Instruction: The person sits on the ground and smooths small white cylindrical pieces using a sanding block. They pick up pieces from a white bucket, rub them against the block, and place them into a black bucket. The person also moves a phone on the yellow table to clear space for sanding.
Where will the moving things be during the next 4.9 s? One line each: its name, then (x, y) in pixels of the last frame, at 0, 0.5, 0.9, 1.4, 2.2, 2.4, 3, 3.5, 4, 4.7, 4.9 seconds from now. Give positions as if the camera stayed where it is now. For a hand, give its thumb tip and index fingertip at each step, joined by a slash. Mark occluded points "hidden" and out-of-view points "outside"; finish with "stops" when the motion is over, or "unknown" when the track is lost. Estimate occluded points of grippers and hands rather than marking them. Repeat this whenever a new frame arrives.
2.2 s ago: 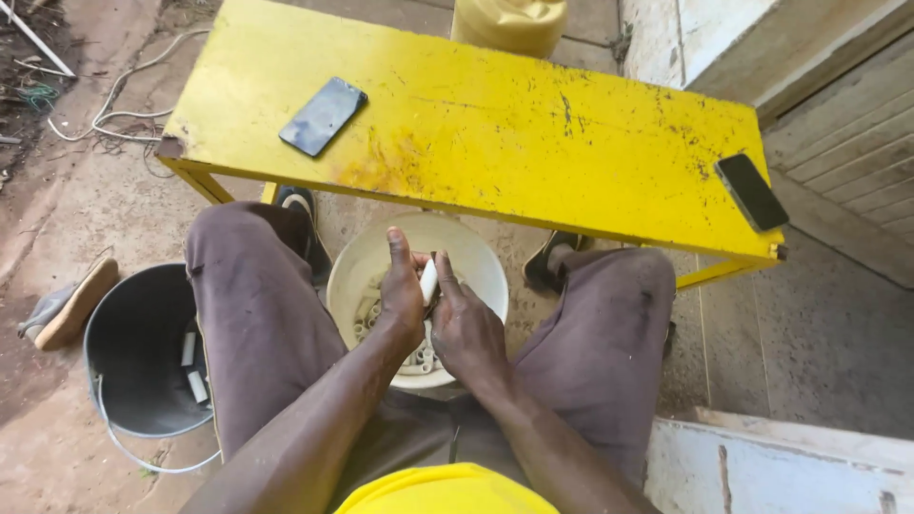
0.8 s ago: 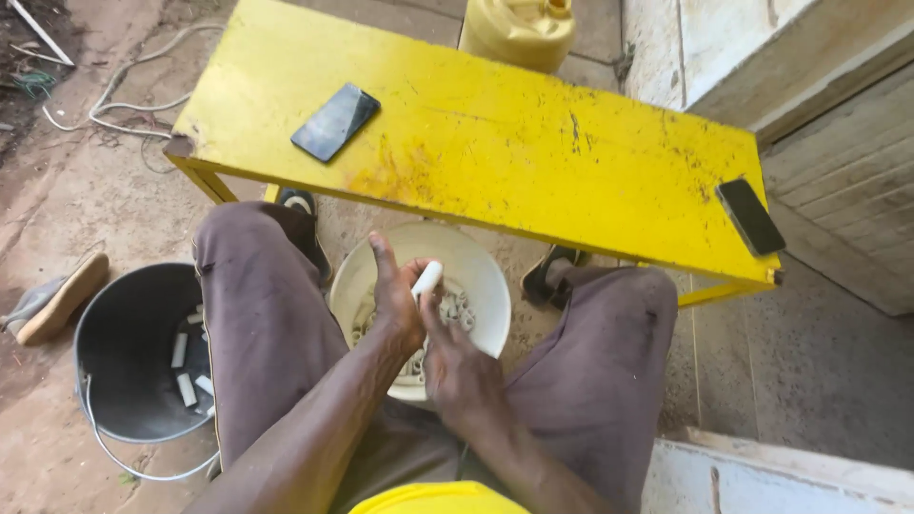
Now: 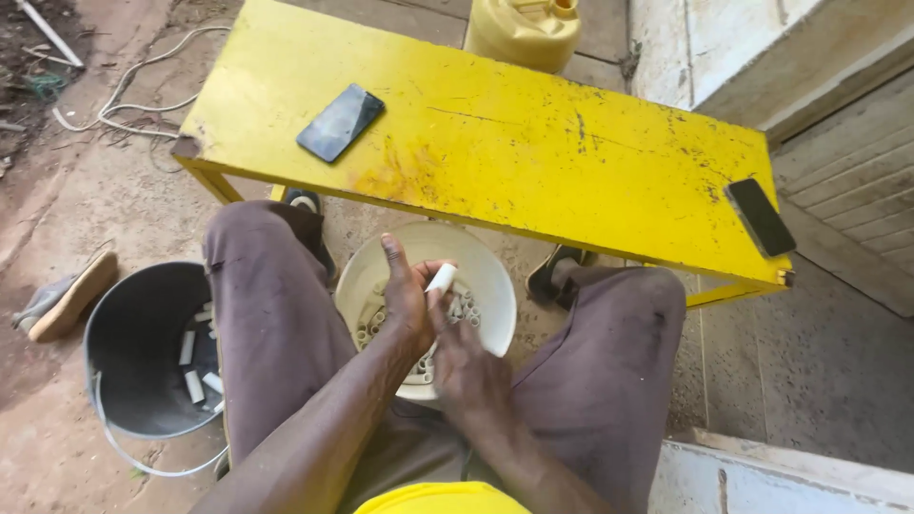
small white tube piece: (440, 281) (442, 287) (444, 289) (439, 285) (433, 287) (435, 284) (444, 291) (445, 298) (443, 286) (449, 285) (457, 293)
thin dark brown sanding block: hidden (454, 276) (457, 278) hidden hidden hidden hidden hidden hidden (462, 281) (471, 283)
left hand: (377, 241)/(456, 266) (447, 237)/(446, 257) (418, 238)/(460, 266) (392, 244)/(447, 275) (389, 247)/(443, 272) (383, 241)/(448, 271) (404, 245)/(457, 275) (409, 242)/(461, 277) (405, 246)/(457, 271) (441, 247)/(451, 269) (429, 251)/(463, 276)
right hand: (444, 347)/(423, 296) (468, 307)/(462, 263) (458, 304)/(459, 261) (436, 348)/(438, 290) (440, 349)/(440, 290) (441, 342)/(430, 288) (460, 331)/(449, 282) (460, 329)/(449, 280) (460, 327)/(450, 276) (463, 309)/(467, 262) (463, 310)/(471, 260)

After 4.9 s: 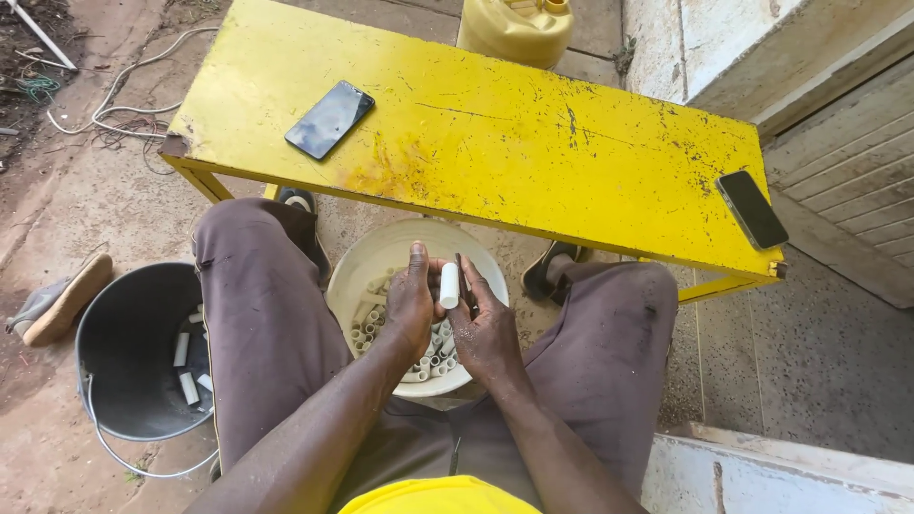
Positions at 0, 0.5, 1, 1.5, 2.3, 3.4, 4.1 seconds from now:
small white tube piece: (448, 286) (447, 286) (433, 280) (440, 283) (430, 276) (437, 282) (437, 280)
left hand: (420, 243)/(454, 269) (424, 248)/(467, 270) (413, 238)/(459, 262) (424, 241)/(455, 270) (398, 246)/(441, 273) (410, 245)/(449, 275) (409, 242)/(454, 266)
right hand: (454, 302)/(462, 252) (459, 304)/(468, 252) (441, 311)/(440, 258) (453, 322)/(453, 259) (426, 341)/(427, 279) (458, 312)/(453, 261) (453, 311)/(443, 251)

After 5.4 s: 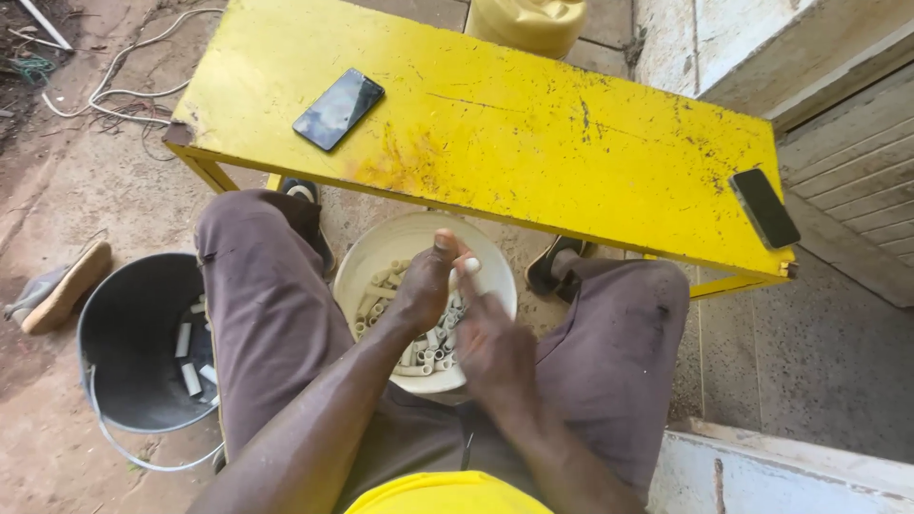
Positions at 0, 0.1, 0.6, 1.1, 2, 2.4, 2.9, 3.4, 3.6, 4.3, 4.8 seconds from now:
small white tube piece: (463, 271) (463, 270) (451, 279) (439, 276) (448, 256) (445, 265) (446, 273) (449, 276) stops
left hand: (443, 233)/(479, 273) (439, 233)/(476, 272) (422, 236)/(469, 281) (400, 230)/(459, 266) (440, 228)/(454, 221) (418, 226)/(464, 243) (397, 231)/(462, 261) (399, 230)/(468, 267) (398, 229)/(464, 266) (414, 227)/(469, 271) (410, 228)/(468, 270)
right hand: (473, 315)/(459, 267) (474, 313)/(459, 265) (477, 307)/(470, 253) (460, 307)/(455, 249) (488, 284)/(488, 252) (458, 303)/(458, 262) (441, 311)/(433, 279) (439, 313)/(432, 280) (444, 313)/(436, 280) (441, 315)/(432, 281) (458, 303)/(453, 275)

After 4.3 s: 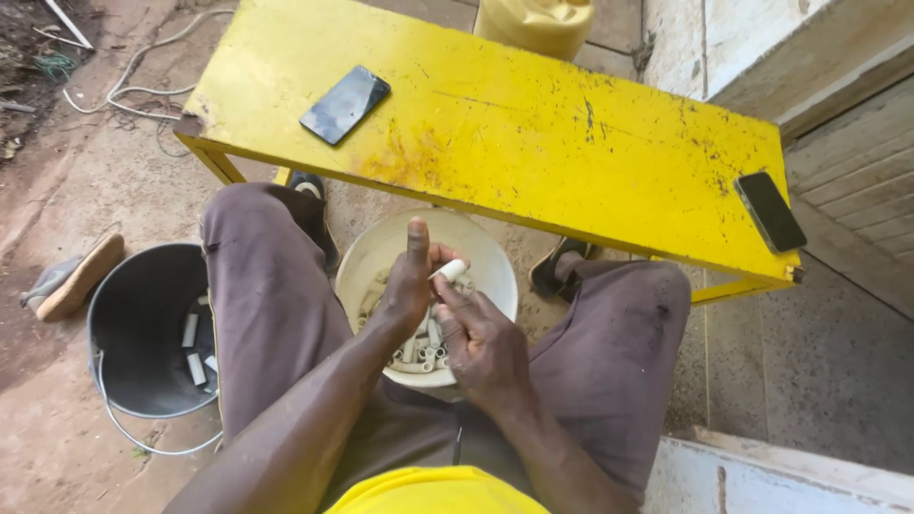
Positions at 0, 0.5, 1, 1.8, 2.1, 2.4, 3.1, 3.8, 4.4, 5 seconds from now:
left hand: (414, 221)/(469, 267) (410, 222)/(468, 266) (390, 227)/(458, 254) (414, 221)/(465, 241) (444, 243)/(459, 242) (427, 235)/(459, 254) (430, 238)/(461, 256) (422, 235)/(457, 250) (401, 232)/(453, 253) (411, 233)/(467, 259)
right hand: (439, 309)/(430, 275) (456, 297)/(452, 270) (457, 286)/(456, 253) (464, 276)/(465, 246) (472, 270)/(466, 239) (464, 276)/(459, 248) (467, 269)/(466, 242) (447, 282)/(441, 277) (434, 295)/(425, 271) (463, 276)/(460, 249)

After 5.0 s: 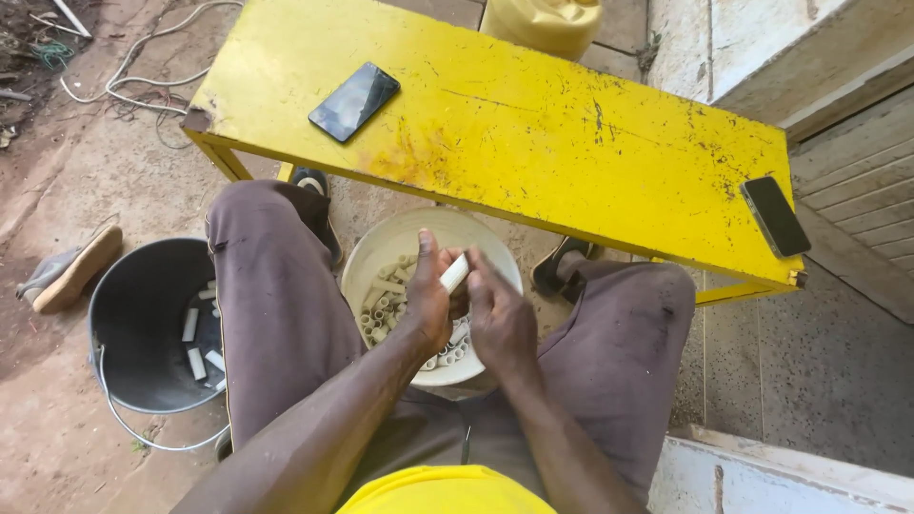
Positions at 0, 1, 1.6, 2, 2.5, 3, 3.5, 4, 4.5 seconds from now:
small white tube piece: (454, 273) (446, 280) (458, 275) (463, 273) (460, 270) (476, 268) (462, 276) (462, 282) (472, 288)
thin dark brown sanding block: hidden hidden hidden hidden (510, 253) (500, 262) (468, 290) (472, 292) (489, 263)
left hand: (420, 231)/(476, 258) (412, 235)/(469, 263) (414, 231)/(463, 264) (424, 230)/(475, 269) (420, 226)/(477, 259) (471, 239)/(488, 241) (439, 230)/(477, 255) (434, 235)/(482, 265) (444, 241)/(492, 277)
right hand: (474, 277)/(470, 249) (461, 282)/(445, 268) (461, 285)/(448, 284) (457, 298)/(445, 269) (520, 265)/(513, 240) (511, 261)/(503, 258) (485, 265)/(482, 275) (480, 269)/(482, 277) (501, 262)/(497, 267)

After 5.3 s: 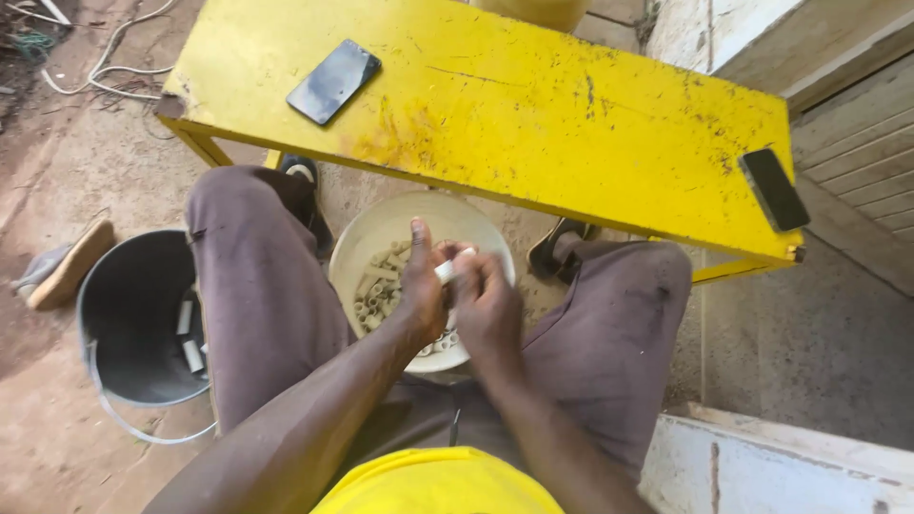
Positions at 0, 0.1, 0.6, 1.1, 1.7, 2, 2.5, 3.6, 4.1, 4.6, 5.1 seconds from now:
small white tube piece: (453, 266) (455, 261) (463, 265) (462, 262) (460, 253) (454, 253) (449, 250) (453, 250) (453, 255) (440, 251) (437, 258)
thin dark brown sanding block: (494, 251) (496, 252) (506, 254) (497, 250) (491, 248) (471, 249) hidden hidden hidden hidden (453, 249)
left hand: (413, 222)/(473, 249) (418, 221)/(470, 244) (414, 212)/(485, 251) (430, 208)/(485, 243) (460, 239)/(473, 228) (447, 225)/(473, 228) (414, 211)/(462, 235) (406, 210)/(463, 240) (409, 210)/(469, 242) (403, 214)/(457, 233) (406, 219)/(461, 240)
right hand: (463, 262)/(462, 270) (461, 262)/(463, 268) (522, 239)/(512, 247) (503, 259)/(498, 246) (499, 258)/(495, 233) (479, 258)/(476, 231) (441, 290)/(434, 260) (440, 280)/(433, 255) (450, 277)/(441, 261) (448, 265)/(440, 261) (458, 261)/(455, 235)

